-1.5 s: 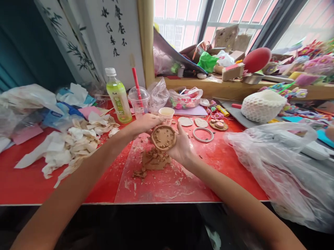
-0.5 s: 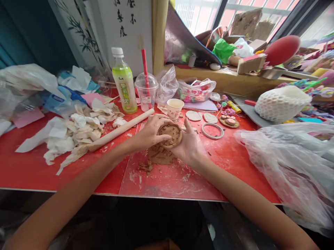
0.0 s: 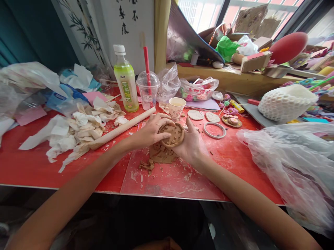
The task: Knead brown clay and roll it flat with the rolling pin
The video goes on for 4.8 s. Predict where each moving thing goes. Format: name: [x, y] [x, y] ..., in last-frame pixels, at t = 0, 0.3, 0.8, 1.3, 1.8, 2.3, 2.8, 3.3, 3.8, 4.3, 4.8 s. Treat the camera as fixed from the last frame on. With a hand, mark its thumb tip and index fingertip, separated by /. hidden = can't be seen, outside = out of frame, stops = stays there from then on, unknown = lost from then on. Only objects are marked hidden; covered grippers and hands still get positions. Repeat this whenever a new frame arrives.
left hand: [171, 136]/[175, 128] [168, 129]/[172, 121] [170, 134]/[174, 124] [169, 135]/[174, 125] [169, 137]/[174, 125] [170, 131]/[174, 123] [170, 129]/[173, 122] [167, 115]/[162, 122] [167, 117]/[163, 124] [168, 120]/[165, 126] [170, 126]/[170, 126]
right hand: [186, 117]/[172, 122] [185, 118]/[170, 122] [183, 119]/[169, 124] [181, 120]/[168, 125] [181, 120]/[168, 125] [183, 119]/[169, 124] [184, 119]/[169, 123] [183, 119]/[166, 119] [182, 119]/[166, 119] [183, 119]/[167, 120] [183, 118]/[169, 123]

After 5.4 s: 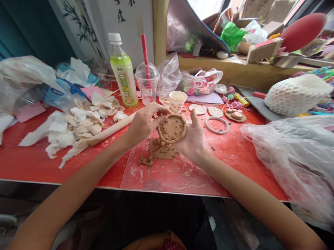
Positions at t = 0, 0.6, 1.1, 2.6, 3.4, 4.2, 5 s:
round brown clay dish with studs: [172, 128] [172, 129] [173, 129] [175, 127] [183, 118] [172, 114] [173, 117]
left hand: [168, 117]/[170, 115] [170, 124]/[172, 121] [171, 128]/[172, 127] [171, 124]/[172, 127] unknown
right hand: [194, 110]/[168, 109] [190, 110]/[168, 111] [189, 111]/[171, 111] [191, 109]/[173, 110] [201, 104]/[184, 97] [191, 103]/[169, 106] [193, 101]/[170, 107]

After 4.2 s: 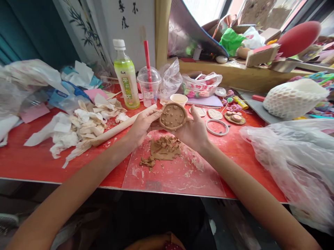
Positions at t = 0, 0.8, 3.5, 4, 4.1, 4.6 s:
round brown clay dish with studs: [173, 117] [175, 119] [267, 117] [264, 117] [265, 117] [244, 128]
left hand: [164, 111]/[166, 113] [170, 138]/[171, 104] [166, 128]/[173, 108] [166, 128]/[173, 108] [166, 128]/[174, 109] [165, 128]/[173, 112]
right hand: [192, 106]/[171, 108] [193, 104]/[171, 109] [286, 110]/[269, 110] [283, 109]/[266, 111] [282, 109]/[265, 111] [244, 117]/[239, 120]

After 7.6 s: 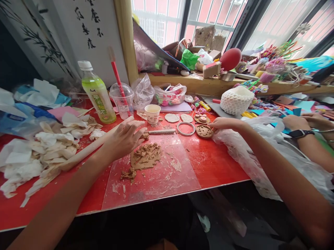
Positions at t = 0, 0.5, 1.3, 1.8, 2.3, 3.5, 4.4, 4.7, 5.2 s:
left hand: [141, 140]/[146, 129] [138, 139]/[146, 129] [142, 140]/[145, 130] [140, 140]/[144, 131] [140, 140]/[144, 132] [140, 140]/[144, 132] [140, 139]/[143, 136] [139, 138]/[141, 137] [125, 125]/[127, 122]
right hand: [206, 125]/[211, 130] [217, 134]/[211, 128] [203, 140]/[203, 129] [200, 138]/[207, 122] [199, 135]/[206, 122] [190, 123]/[187, 122] [203, 123]/[201, 113] [171, 99]/[167, 94] [147, 93]/[149, 93]

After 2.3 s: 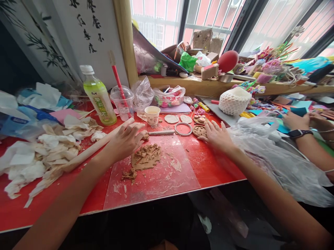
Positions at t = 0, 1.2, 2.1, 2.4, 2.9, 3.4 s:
left hand: [140, 140]/[144, 133] [141, 141]/[144, 133] [141, 140]/[143, 137] [139, 139]/[141, 138] [126, 126]/[127, 124] [118, 124]/[120, 123]
right hand: [198, 136]/[205, 122] [189, 124]/[186, 123] [202, 124]/[200, 114] [170, 101]/[166, 95] [147, 95]/[149, 95] [140, 106]/[140, 104]

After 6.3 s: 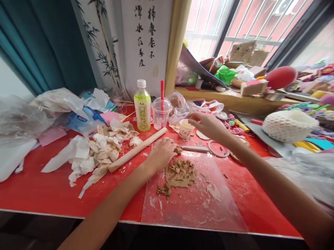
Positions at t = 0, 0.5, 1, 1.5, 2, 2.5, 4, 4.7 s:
small lump of brown clay: [178, 150] [181, 149] [181, 150] [185, 150] [173, 150] stops
left hand: [178, 153]/[176, 148] [179, 146]/[179, 150] [185, 153]/[183, 151] [186, 149]/[183, 148] [174, 146]/[172, 145] [174, 143]/[173, 140] [170, 137]/[170, 134] [168, 138]/[169, 138]
right hand: [189, 120]/[187, 119] [182, 155]/[180, 152] [185, 152]/[184, 157] [185, 154]/[183, 154] [186, 159]/[182, 156] [175, 196]/[162, 180] [163, 188]/[157, 174] [164, 180]/[157, 172]

